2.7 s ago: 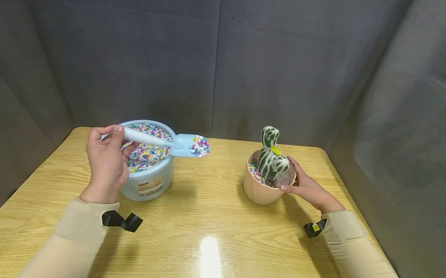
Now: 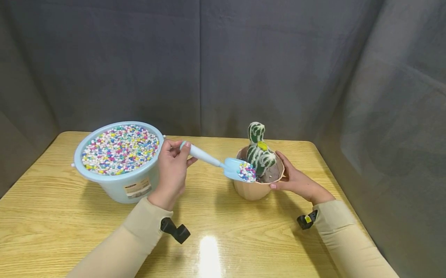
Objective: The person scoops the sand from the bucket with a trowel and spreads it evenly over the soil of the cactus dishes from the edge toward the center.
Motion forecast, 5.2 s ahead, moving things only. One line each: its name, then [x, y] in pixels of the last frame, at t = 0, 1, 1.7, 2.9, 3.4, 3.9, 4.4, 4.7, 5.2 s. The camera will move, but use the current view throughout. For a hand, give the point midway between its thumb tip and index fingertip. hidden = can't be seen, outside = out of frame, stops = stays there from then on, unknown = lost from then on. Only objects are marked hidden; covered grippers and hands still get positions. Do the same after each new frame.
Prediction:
left hand: [190, 143] [193, 144] [195, 146] [201, 148] stops

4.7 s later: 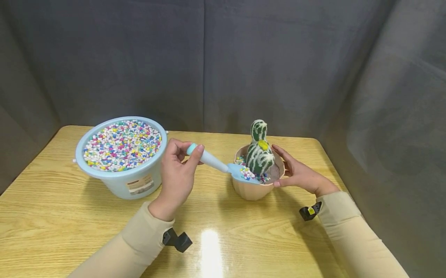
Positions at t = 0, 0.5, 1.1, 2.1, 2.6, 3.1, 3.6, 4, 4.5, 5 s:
left hand: [201, 147] [201, 147] [201, 147] [206, 153] [210, 155] [211, 155] [207, 153] stops

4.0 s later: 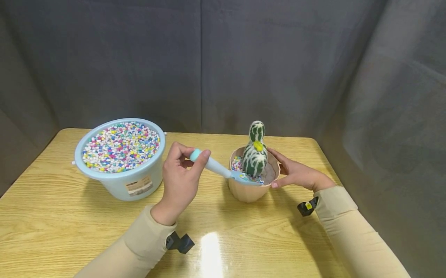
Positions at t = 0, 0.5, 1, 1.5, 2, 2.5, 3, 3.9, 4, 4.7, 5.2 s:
light blue plastic trowel: [228, 174] [227, 173] [228, 174] [230, 175] [228, 175] [227, 176] [216, 173] [226, 174] [226, 174] [218, 170] [216, 170]
left hand: [204, 152] [203, 152] [204, 152] [205, 150] [203, 151] [199, 149] [185, 146] [198, 145] [197, 145] [194, 144] [189, 145]

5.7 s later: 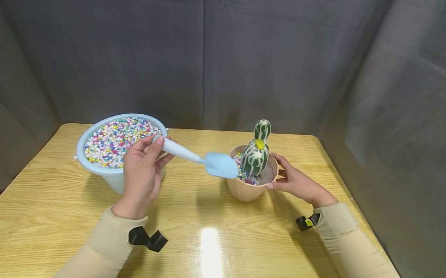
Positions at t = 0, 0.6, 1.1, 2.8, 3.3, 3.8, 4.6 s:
light blue plastic trowel: [200, 160] [164, 141] [138, 137] hidden [63, 137] [97, 140] [108, 146]
left hand: [166, 137] [124, 124] [94, 123] unknown

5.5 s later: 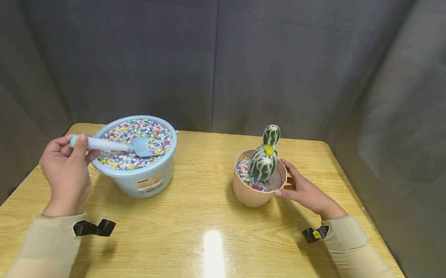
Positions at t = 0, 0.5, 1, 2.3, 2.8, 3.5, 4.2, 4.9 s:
light blue plastic trowel: [127, 147] [123, 149] [117, 147] [129, 144] [147, 145] [172, 152] [200, 167] [215, 175]
left hand: [92, 137] [86, 137] [77, 138] [87, 135] [104, 134] [132, 136] [164, 147] [183, 153]

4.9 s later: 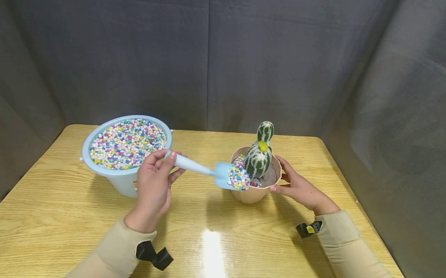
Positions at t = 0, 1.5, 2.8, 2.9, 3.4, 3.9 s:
light blue plastic trowel: [210, 172] [219, 174] stops
left hand: [178, 152] [188, 154] [191, 156] stops

